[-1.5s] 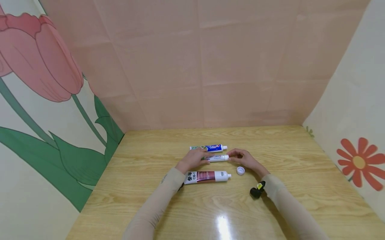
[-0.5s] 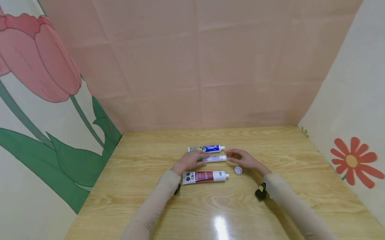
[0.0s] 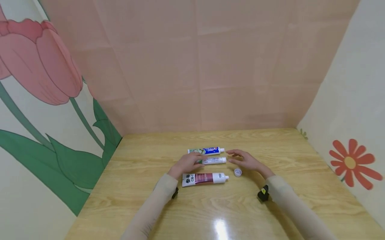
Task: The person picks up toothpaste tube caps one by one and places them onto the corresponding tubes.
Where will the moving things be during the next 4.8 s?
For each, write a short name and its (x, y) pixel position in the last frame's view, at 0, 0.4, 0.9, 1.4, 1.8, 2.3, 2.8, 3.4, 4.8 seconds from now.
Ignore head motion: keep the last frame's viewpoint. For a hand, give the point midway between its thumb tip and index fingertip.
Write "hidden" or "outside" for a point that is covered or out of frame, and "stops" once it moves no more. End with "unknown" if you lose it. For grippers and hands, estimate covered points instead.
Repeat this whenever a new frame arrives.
left hand: (213, 162) (212, 161) (211, 162) (211, 164) (212, 168) (213, 176) (213, 179) (213, 179) (213, 175)
right hand: (236, 157) (239, 157) (242, 159) (246, 160) (246, 165) (246, 170) (245, 172) (245, 171) (243, 166)

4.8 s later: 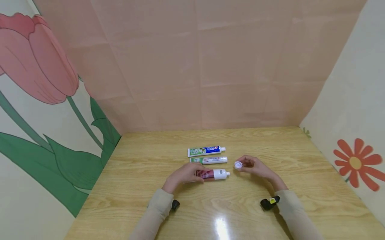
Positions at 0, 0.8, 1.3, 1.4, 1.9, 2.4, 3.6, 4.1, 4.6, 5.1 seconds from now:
white round toothpaste cap: (238, 165) (237, 164) (237, 165) (237, 165) (236, 167) (235, 168) (231, 170) stops
right hand: (245, 166) (244, 166) (244, 165) (243, 165) (242, 167) (242, 169) (238, 171) stops

